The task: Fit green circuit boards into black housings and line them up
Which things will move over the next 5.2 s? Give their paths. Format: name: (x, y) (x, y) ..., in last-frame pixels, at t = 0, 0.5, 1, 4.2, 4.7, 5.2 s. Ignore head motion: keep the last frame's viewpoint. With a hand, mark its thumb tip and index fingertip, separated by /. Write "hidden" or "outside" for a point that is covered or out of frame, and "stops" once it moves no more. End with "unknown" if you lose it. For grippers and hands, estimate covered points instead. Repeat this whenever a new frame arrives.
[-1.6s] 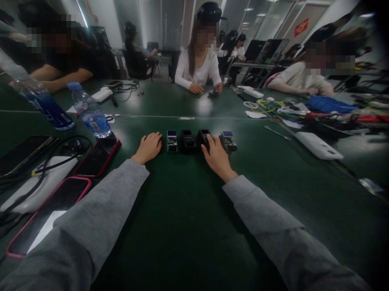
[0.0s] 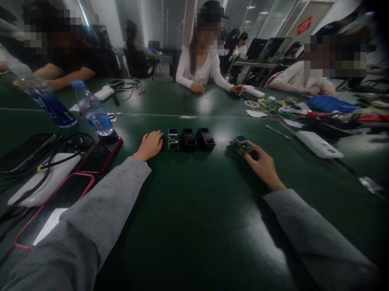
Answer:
black plastic housing: (206, 138) (206, 138) (206, 138) hidden hidden (301, 181)
green circuit board with small screen: (243, 145) (284, 167) (380, 217) hidden hidden hidden

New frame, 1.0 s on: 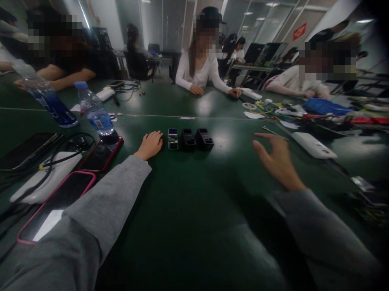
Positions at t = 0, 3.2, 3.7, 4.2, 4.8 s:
black plastic housing: (205, 139) hidden hidden (296, 179) (172, 166)
green circuit board with small screen: (367, 210) hidden hidden hidden (171, 164)

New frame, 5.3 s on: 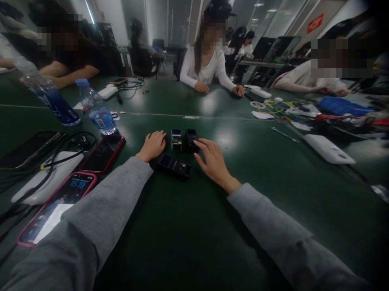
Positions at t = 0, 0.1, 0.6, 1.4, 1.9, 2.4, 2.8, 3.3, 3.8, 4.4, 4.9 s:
green circuit board with small screen: (176, 140) (176, 140) (176, 140) (176, 140) (176, 140) (176, 140) (176, 140) (176, 140) (176, 140) (184, 140) (188, 139)
black plastic housing: (191, 140) (191, 140) (192, 141) (205, 140) (204, 143) (208, 140) (206, 142) (255, 163) (366, 209) stops
right hand: (196, 155)/(192, 142) (195, 156)/(192, 141) (194, 156)/(191, 145) (211, 145)/(211, 140) (205, 148)/(205, 140) (217, 142)/(219, 135) (206, 152)/(206, 144) unknown

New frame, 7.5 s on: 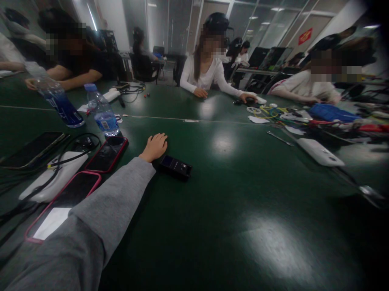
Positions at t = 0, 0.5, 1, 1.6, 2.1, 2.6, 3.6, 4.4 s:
green circuit board with small screen: hidden hidden (302, 172) (180, 141) (180, 141) (185, 144) (189, 135) (188, 135)
black plastic housing: hidden hidden (300, 177) (181, 144) (181, 144) (186, 147) (189, 139) (189, 138)

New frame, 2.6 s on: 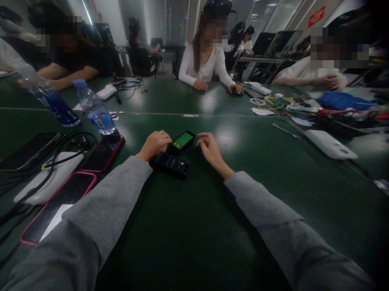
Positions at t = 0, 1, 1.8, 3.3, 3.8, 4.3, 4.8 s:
green circuit board with small screen: (183, 141) (187, 131) (186, 130) (178, 134) stops
black plastic housing: (184, 143) (187, 134) (186, 134) (178, 139) stops
black plastic housing: (173, 165) (173, 165) (176, 159) (201, 143) stops
green circuit board with small screen: (172, 163) (172, 163) (174, 158) (201, 141) stops
left hand: (166, 142)/(171, 145) (173, 136)/(176, 134) (176, 142)/(177, 135) (172, 140)/(162, 148) (167, 137)/(157, 141) (173, 131)/(161, 137) (173, 131)/(161, 137)
right hand: (200, 140)/(198, 135) (208, 135)/(208, 130) (179, 167)/(172, 153) (195, 151)/(206, 136) stops

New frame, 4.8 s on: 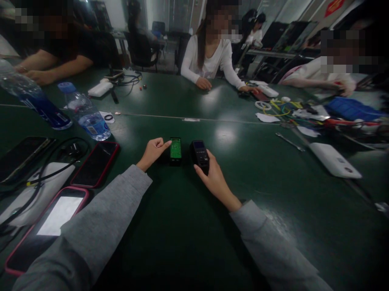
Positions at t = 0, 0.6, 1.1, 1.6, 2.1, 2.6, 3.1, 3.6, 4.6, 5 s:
black plastic housing: (200, 156) (201, 155) (198, 155) (195, 155) (196, 156) (195, 152) (197, 149) (191, 151) stops
green circuit board with small screen: (200, 154) (201, 153) (198, 153) (195, 153) (196, 154) (197, 149) (198, 144) (191, 147) stops
right hand: (195, 166)/(204, 148) (200, 165)/(207, 152) (198, 167)/(204, 148) (198, 169)/(200, 150) (199, 163)/(201, 151) (194, 160)/(204, 151) (200, 161)/(197, 149) stops

